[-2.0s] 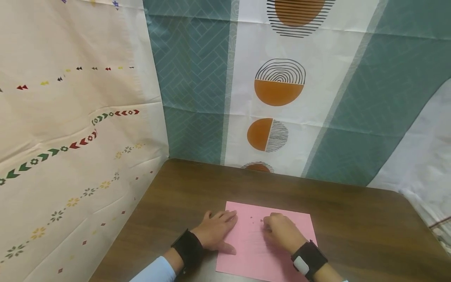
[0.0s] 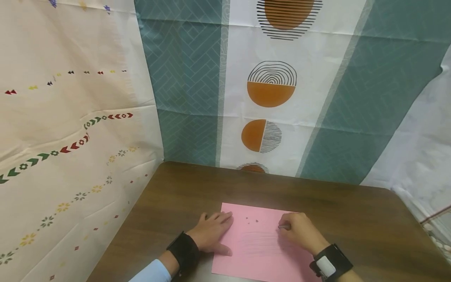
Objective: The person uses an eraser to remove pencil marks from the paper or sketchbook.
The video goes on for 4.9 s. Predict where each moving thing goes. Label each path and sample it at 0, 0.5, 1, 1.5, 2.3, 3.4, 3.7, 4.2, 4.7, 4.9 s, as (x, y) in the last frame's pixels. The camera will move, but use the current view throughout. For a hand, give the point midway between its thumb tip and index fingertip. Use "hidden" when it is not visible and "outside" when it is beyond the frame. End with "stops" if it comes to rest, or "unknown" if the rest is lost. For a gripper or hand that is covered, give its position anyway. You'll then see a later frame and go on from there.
small eraser: (283, 226) (270, 224) (254, 225) (242, 229) (266, 228) (268, 224) (254, 223) (244, 228) (270, 229) (281, 230)
right hand: (279, 229) (266, 227) (249, 230) (238, 233) (267, 232) (263, 226) (249, 226) (243, 231) (271, 233) (283, 235)

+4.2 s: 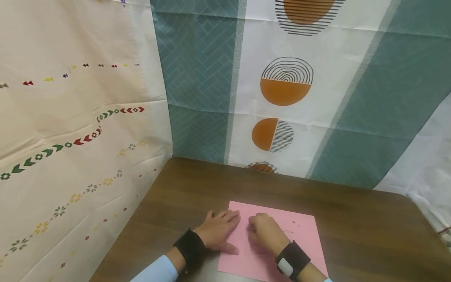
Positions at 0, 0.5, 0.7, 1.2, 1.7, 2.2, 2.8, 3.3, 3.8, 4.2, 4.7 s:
small eraser: (252, 228) (278, 231) (290, 232) (297, 234) (281, 228) (254, 229) (247, 233) (246, 232) (276, 235) (296, 238) (288, 232)
right hand: (251, 231) (280, 235) (292, 238) (295, 239) (276, 231) (249, 233) (246, 237) (248, 237) (277, 239) (297, 243) (283, 234)

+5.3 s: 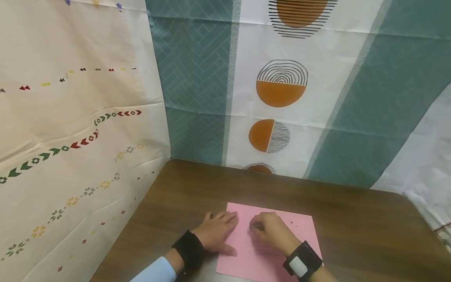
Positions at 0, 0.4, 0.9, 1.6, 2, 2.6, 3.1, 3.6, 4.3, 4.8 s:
small eraser: (256, 226) (249, 232) (259, 232) (293, 235) (293, 230) (261, 227) (245, 233) (241, 236) (282, 236) (302, 239)
right hand: (250, 230) (248, 236) (259, 236) (294, 239) (289, 233) (255, 230) (239, 237) (239, 243) (280, 242) (299, 243)

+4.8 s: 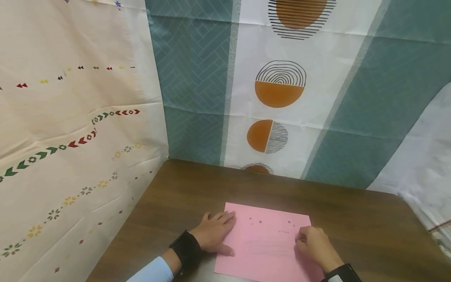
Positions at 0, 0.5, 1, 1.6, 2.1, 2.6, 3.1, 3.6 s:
small eraser: (300, 238) (277, 226) (249, 229) (243, 236) (262, 234) (291, 235) (279, 229) (251, 230)
right hand: (296, 243) (271, 228) (244, 231) (240, 240) (261, 239) (290, 239) (274, 230) (246, 232)

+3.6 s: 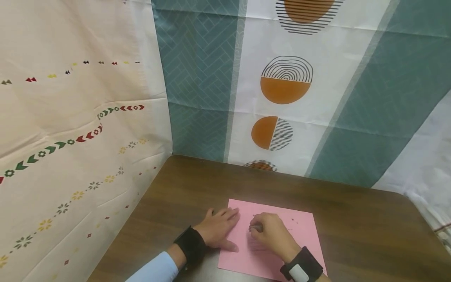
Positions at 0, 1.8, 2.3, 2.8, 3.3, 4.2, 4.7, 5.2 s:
small eraser: (255, 227) (302, 238) (291, 231) (262, 227) (249, 232) (271, 234) (303, 239) (291, 236)
right hand: (251, 229) (301, 244) (287, 234) (258, 230) (244, 234) (271, 239) (303, 245) (286, 239)

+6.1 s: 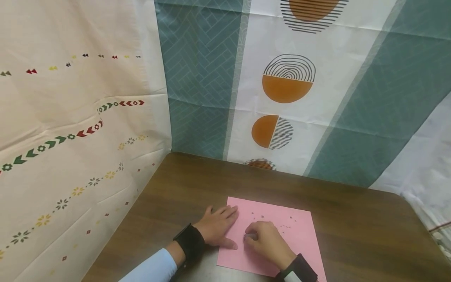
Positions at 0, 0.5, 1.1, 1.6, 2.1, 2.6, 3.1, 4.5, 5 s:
small eraser: (250, 236) (248, 239) (251, 238) (295, 239) (302, 242) (276, 229) (254, 231) (295, 238) (297, 238)
right hand: (244, 238) (243, 243) (247, 242) (292, 243) (300, 244) (270, 231) (248, 233) (291, 244) (293, 241)

